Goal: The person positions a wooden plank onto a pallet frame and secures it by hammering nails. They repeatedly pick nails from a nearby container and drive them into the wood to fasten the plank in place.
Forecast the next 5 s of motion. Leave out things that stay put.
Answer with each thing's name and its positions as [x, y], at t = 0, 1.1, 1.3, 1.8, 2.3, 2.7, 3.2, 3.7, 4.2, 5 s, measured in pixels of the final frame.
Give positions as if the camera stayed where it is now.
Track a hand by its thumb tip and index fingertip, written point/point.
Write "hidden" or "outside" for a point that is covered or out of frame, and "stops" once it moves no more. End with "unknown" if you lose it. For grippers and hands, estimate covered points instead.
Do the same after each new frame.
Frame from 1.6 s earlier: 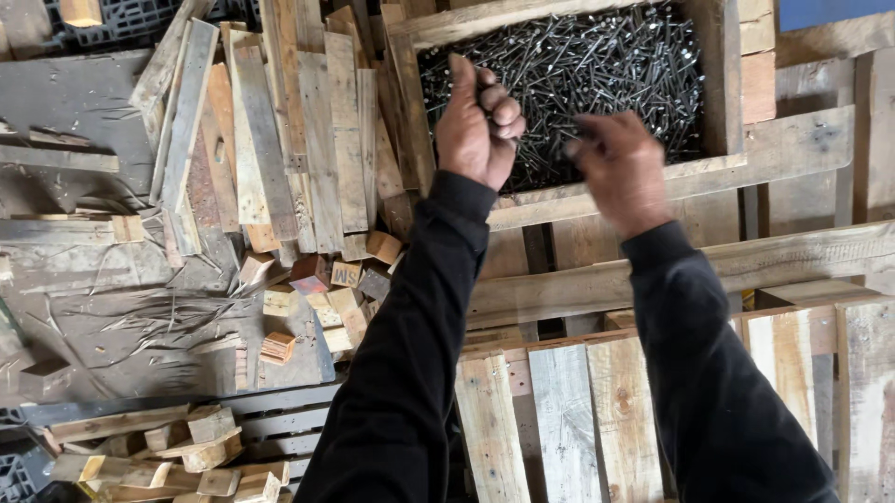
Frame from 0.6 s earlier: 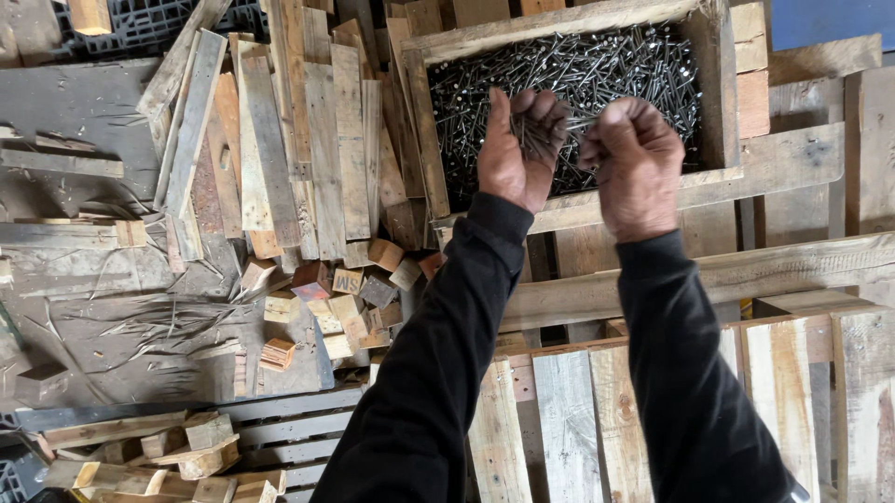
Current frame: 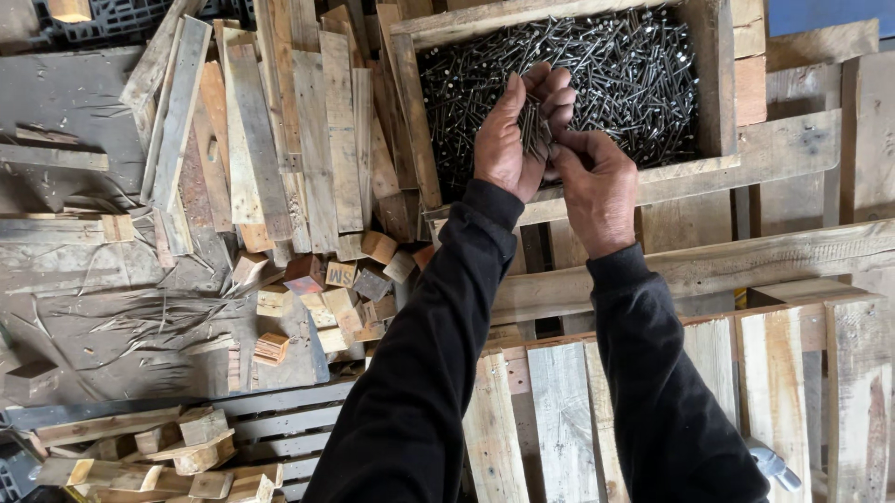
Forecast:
claw hammer with black grip: [766, 468] [766, 468] [766, 468] [766, 468] [766, 468] [766, 468] [766, 468] [766, 468] [766, 468] [649, 483]
handful of steel nails: [534, 126] [507, 154] [510, 160] [531, 139] [574, 182] [715, 376] outside outside outside outside
single steel nail: hidden hidden hidden hidden hidden [723, 438] outside outside outside hidden
left hand: [507, 77]/[544, 70] [491, 95]/[519, 100] [479, 95]/[510, 125] [514, 75]/[543, 74] [545, 129]/[582, 141] [727, 322]/[773, 339] outside outside outside outside
right hand: [556, 143]/[558, 133] [549, 67]/[560, 48] [544, 67]/[558, 46] [649, 78]/[647, 74] [607, 217]/[612, 201] [726, 466]/[731, 456] outside outside outside outside

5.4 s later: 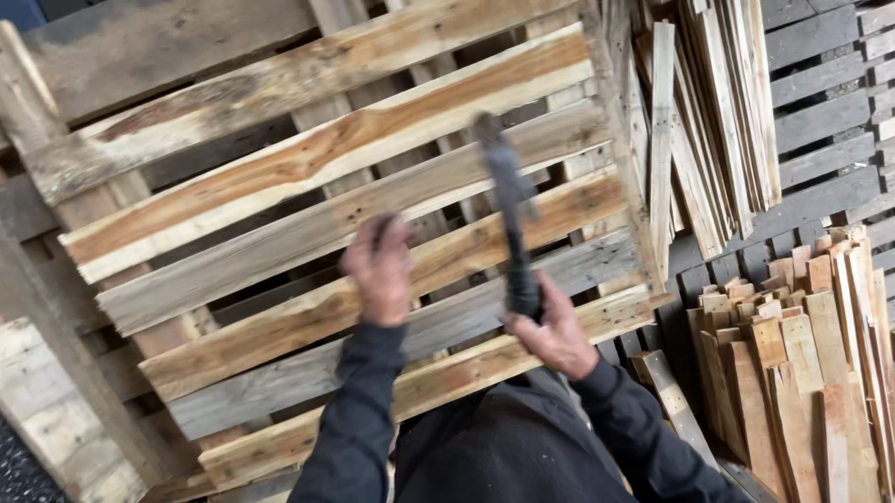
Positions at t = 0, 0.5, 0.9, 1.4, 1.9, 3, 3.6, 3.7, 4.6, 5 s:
claw hammer with black grip: [513, 235] [635, 212] [679, 178] [694, 169] [643, 161] [686, 136] [658, 137] [636, 122] [622, 141] [667, 92]
handful of steel nails: [380, 232] [435, 185] [480, 146] [530, 103] [501, 85] [513, 93] [496, 90] [505, 101] [535, 36] [542, 49]
left hand: [398, 224]/[400, 216] [567, 124]/[568, 113] [571, 127]/[571, 114] [546, 88]/[536, 66] [505, 67]/[498, 71] [516, 75]/[512, 76] [512, 69]/[511, 68] [495, 70]/[501, 71] [566, 24]/[558, 21] [566, 42]/[559, 41]
right hand: [505, 320]/[513, 296] [620, 268]/[618, 269] [657, 244]/[641, 244] [680, 241]/[663, 249] [667, 214]/[668, 222] [672, 223]/[662, 224] [647, 204]/[640, 216] [631, 183]/[624, 199] [618, 194]/[611, 207] [651, 171]/[636, 180]

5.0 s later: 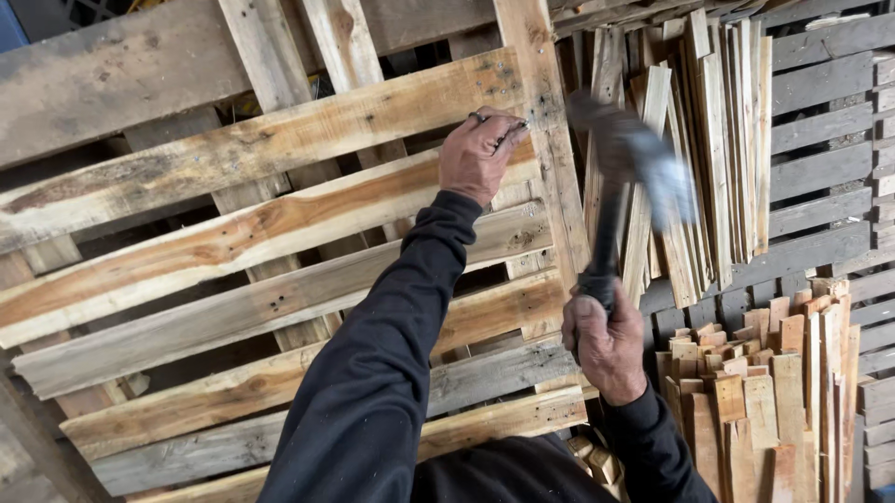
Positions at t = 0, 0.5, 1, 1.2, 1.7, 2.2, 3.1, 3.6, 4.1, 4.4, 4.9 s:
claw hammer with black grip: [607, 224] [731, 222] [567, 259] [556, 247] [586, 214] [589, 214] [620, 242] [531, 261] [532, 261] [535, 256] [552, 242]
handful of steel nails: [496, 137] [476, 127] [491, 123] [480, 134] [486, 133] [497, 135] [466, 131] hidden hidden hidden [442, 134]
left hand: [522, 133]/[515, 130] [503, 123]/[495, 112] [511, 116]/[498, 123] [506, 122]/[501, 124] [513, 126]/[508, 127] [520, 131]/[509, 134] [494, 130]/[479, 115] [479, 204]/[460, 131] [479, 209]/[458, 135] [478, 197]/[463, 135] [451, 122]/[450, 119]
right hand: [583, 301]/[574, 295] [652, 312]/[620, 297] [554, 327]/[547, 333] [546, 306]/[543, 308] [571, 284]/[567, 287] [576, 284]/[572, 283] [595, 316]/[587, 319] [534, 310]/[544, 313] [536, 309]/[545, 318] [535, 305]/[545, 312] [550, 296]/[548, 303]

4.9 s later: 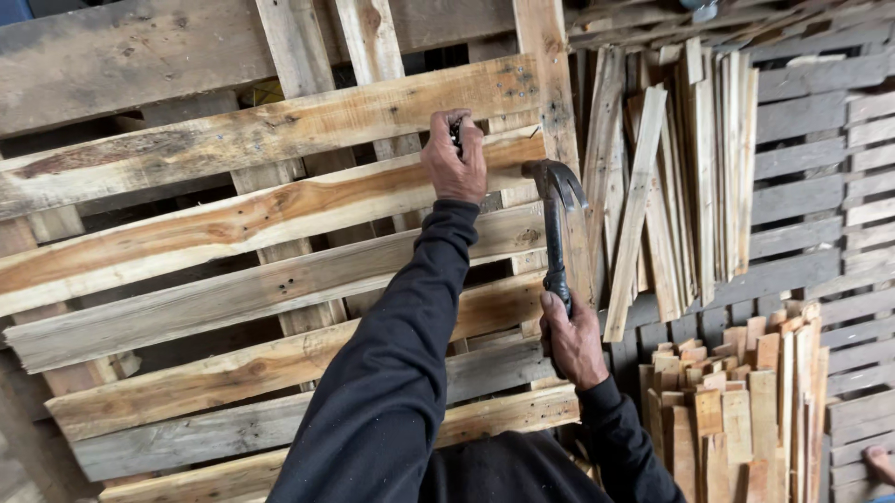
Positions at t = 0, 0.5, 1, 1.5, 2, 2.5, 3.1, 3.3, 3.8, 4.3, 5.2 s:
claw hammer with black grip: [554, 245] [645, 256] [588, 220] [574, 206] [559, 241] [561, 244] [560, 246] [578, 251] [604, 252] [708, 254] [850, 285]
handful of steel nails: [457, 134] [456, 124] [455, 125] [460, 124] [459, 167] [484, 197] [494, 208] [497, 203] [507, 162] [468, 138] [465, 124]
left hand: [466, 123]/[466, 120] [464, 108]/[463, 107] [470, 111]/[462, 105] [479, 109]/[472, 115] [450, 138]/[459, 123] [483, 171]/[495, 163] [493, 183]/[492, 180] [506, 170]/[505, 174] [534, 160]/[532, 153] [490, 119]/[490, 107] [475, 121]/[470, 124]
right hand: [550, 295]/[547, 303] [662, 267]/[635, 259] [616, 243]/[604, 239] [595, 252]/[588, 252] [555, 290]/[551, 304] [553, 290]/[550, 300] [555, 297]/[551, 305] [562, 302]/[556, 307] [573, 311]/[569, 313] [618, 310]/[605, 305] [839, 329]/[790, 298]

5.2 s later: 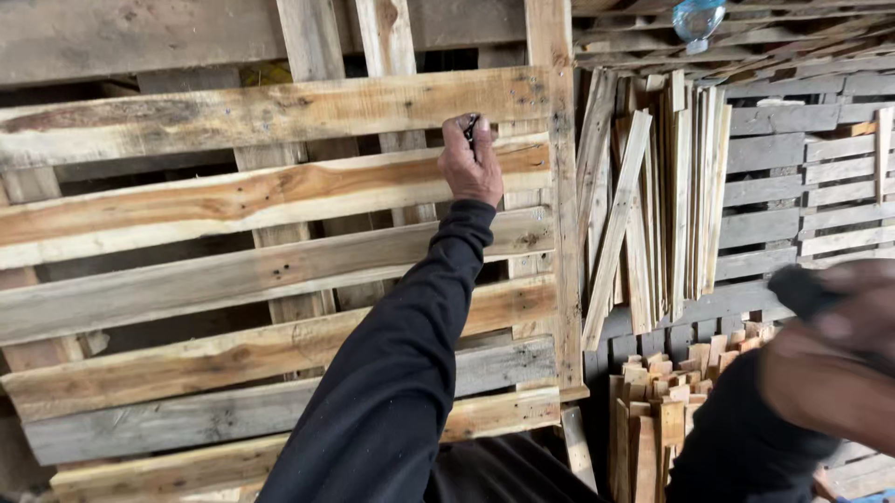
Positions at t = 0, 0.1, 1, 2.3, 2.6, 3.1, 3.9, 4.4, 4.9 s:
claw hammer with black grip: [825, 300] [640, 295] [585, 294] [593, 326] [600, 324] [685, 310] [569, 318] [543, 377] [524, 388]
handful of steel nails: [471, 129] [468, 130] [475, 167] [516, 238] [510, 226] [498, 203] [493, 198] [475, 228] [516, 293]
left hand: [482, 126]/[476, 128] [480, 119]/[476, 121] [485, 137]/[484, 144] [539, 241]/[536, 230] [540, 244]/[540, 232] [518, 191]/[502, 191] [503, 189]/[499, 184] [507, 230]/[505, 230] [535, 293]/[534, 283]
right hand: [813, 340]/[771, 310] [659, 285]/[633, 281] [573, 336]/[566, 341] [566, 381]/[559, 383] [588, 390]/[575, 383] [645, 393]/[620, 389] [565, 354]/[562, 362] [532, 428]/[523, 437] [505, 437]/[502, 435]

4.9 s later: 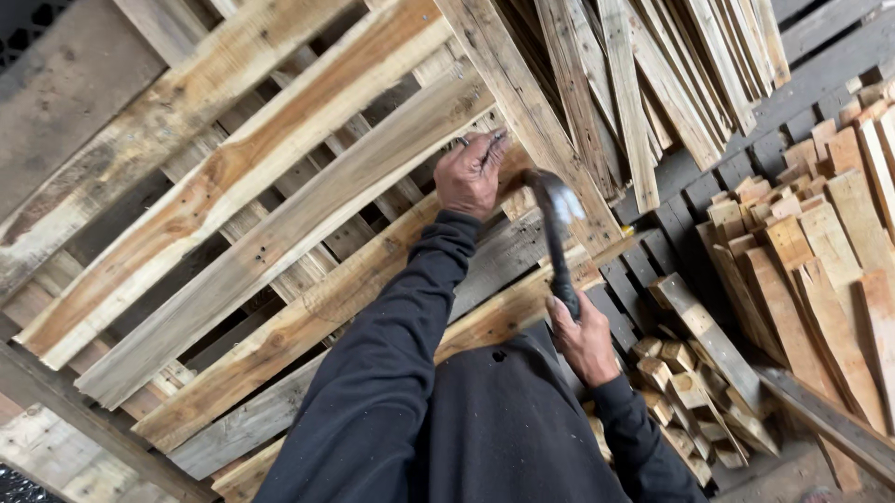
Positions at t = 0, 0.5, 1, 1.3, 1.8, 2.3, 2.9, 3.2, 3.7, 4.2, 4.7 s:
claw hammer with black grip: [555, 249] [587, 236] [602, 231] [624, 226] [545, 233] [544, 231] [537, 234] [547, 240] [872, 384] outside hidden
handful of steel nails: [488, 152] hidden hidden hidden hidden hidden hidden hidden [462, 173] [455, 169] [455, 175]
left hand: [507, 141]/[502, 131] [520, 147]/[515, 131] [520, 147]/[516, 132] [511, 167]/[481, 127] [501, 213]/[464, 144] [498, 210]/[462, 148] [508, 208]/[464, 139] [508, 203]/[464, 137] [475, 170]/[457, 159] [464, 163]/[456, 164] [460, 166]/[455, 135]
right hand: [554, 304]/[555, 305] [568, 294]/[568, 290] [576, 295]/[574, 291] [594, 295]/[586, 303] [544, 286]/[546, 298] [542, 285]/[541, 294] [533, 285]/[536, 291] [542, 292]/[544, 294] [740, 351]/[700, 312] [788, 299]/[740, 256] outside

